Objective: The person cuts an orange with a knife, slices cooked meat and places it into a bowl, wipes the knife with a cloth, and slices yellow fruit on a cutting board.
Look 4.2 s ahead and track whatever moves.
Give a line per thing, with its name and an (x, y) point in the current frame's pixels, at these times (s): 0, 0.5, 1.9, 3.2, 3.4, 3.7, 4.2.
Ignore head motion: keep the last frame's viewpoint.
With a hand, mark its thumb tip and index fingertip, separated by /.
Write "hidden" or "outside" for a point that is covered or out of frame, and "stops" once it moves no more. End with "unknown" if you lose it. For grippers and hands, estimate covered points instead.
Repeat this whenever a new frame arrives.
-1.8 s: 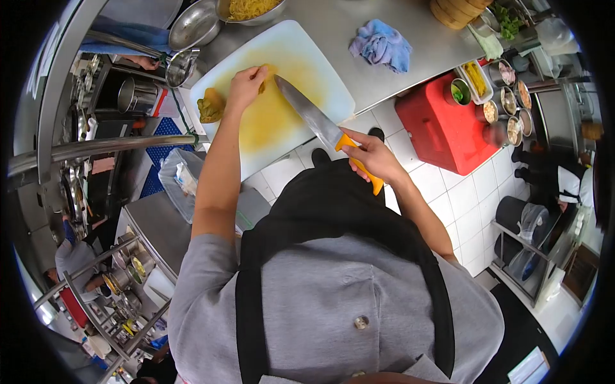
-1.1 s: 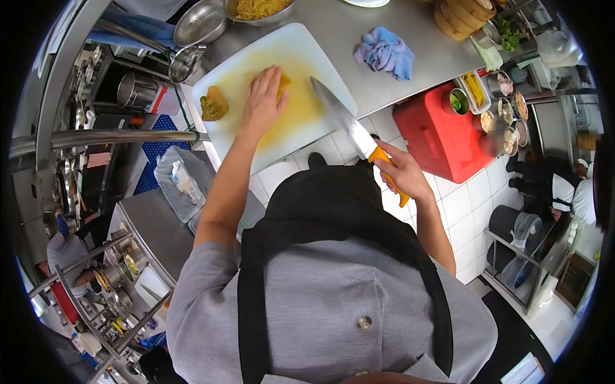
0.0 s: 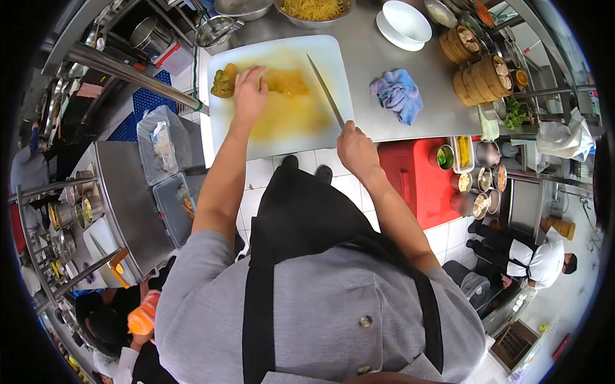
chef's knife with orange handle: (335, 110) (330, 113) (319, 101) (318, 108) (306, 85) stops
yellow fruit slices: (281, 83) (281, 82) (289, 83) stops
left hand: (263, 79)/(266, 68) (277, 106)/(276, 104) (286, 75)/(284, 61) (298, 81)/(298, 77) stops
right hand: (346, 138)/(351, 133) (337, 140)/(344, 136) (330, 127)/(334, 120) (330, 135)/(333, 132) (317, 109)/(320, 108) stops

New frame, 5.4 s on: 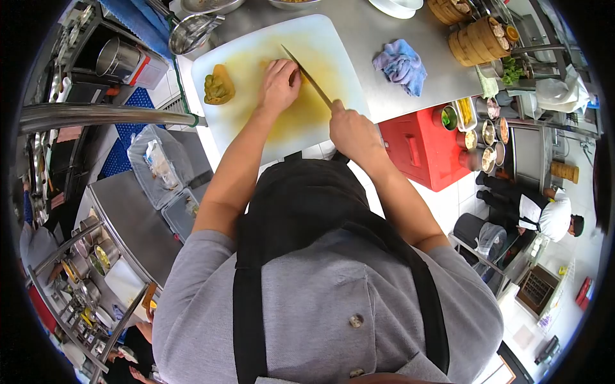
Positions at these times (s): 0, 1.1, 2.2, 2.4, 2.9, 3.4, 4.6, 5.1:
chef's knife with orange handle: (321, 93) (304, 71) (302, 75) (301, 70) (299, 73) (309, 89) (300, 77) (297, 77)
left hand: (296, 72)/(296, 69) (294, 73)/(293, 70) (293, 74)/(293, 71) (291, 76)/(291, 71) (291, 75)/(291, 70) (289, 74)/(290, 69) (283, 73)/(285, 67) (283, 74)/(283, 68)
right hand: (340, 119)/(342, 115) (318, 88)/(321, 87) (318, 97)/(320, 90) (315, 89)/(318, 82) (313, 93)/(316, 91) (323, 108)/(326, 106) (315, 96)/(319, 95) (310, 99)/(315, 96)

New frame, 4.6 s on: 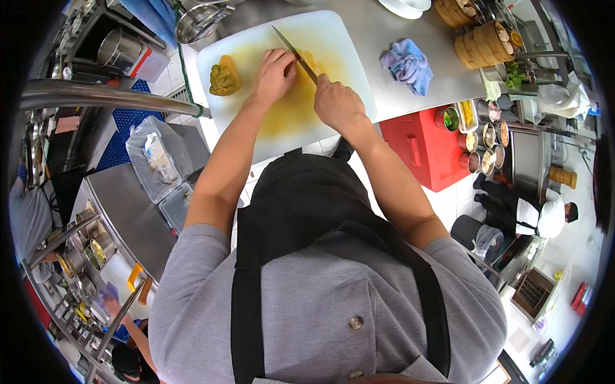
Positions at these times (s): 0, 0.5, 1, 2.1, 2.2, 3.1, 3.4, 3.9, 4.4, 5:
chef's knife with orange handle: (309, 71) (306, 70) (301, 67) (300, 78) (295, 69) (292, 76) (291, 75) (284, 65) (286, 73) (282, 74)
left hand: (292, 66)/(294, 60) (291, 67)/(291, 61) (290, 66)/(291, 60) (284, 65)/(286, 61) (284, 66)/(286, 61) (279, 64)/(280, 60) (276, 62)/(279, 57) (271, 62)/(274, 58) stops
right hand: (325, 90)/(328, 90) (319, 93)/(323, 90) (314, 88)/(318, 86) (307, 101)/(313, 95) (305, 90)/(311, 85) (297, 95)/(304, 93) (298, 96)/(304, 92) (290, 85)/(296, 84) (294, 96)/(300, 94) (291, 98)/(297, 96)

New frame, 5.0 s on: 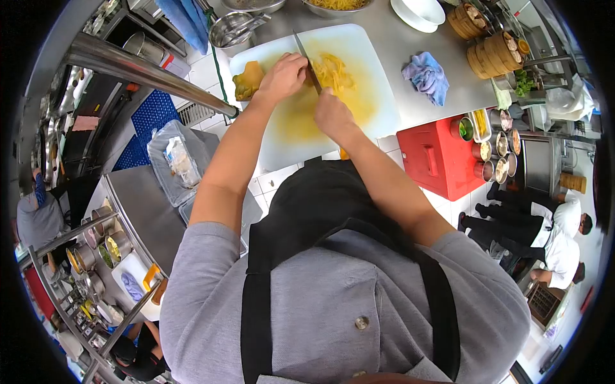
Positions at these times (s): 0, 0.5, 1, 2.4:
right hand: (324, 105)/(328, 103) (317, 99)/(322, 97) (316, 98)/(322, 92) (318, 103)/(321, 100)

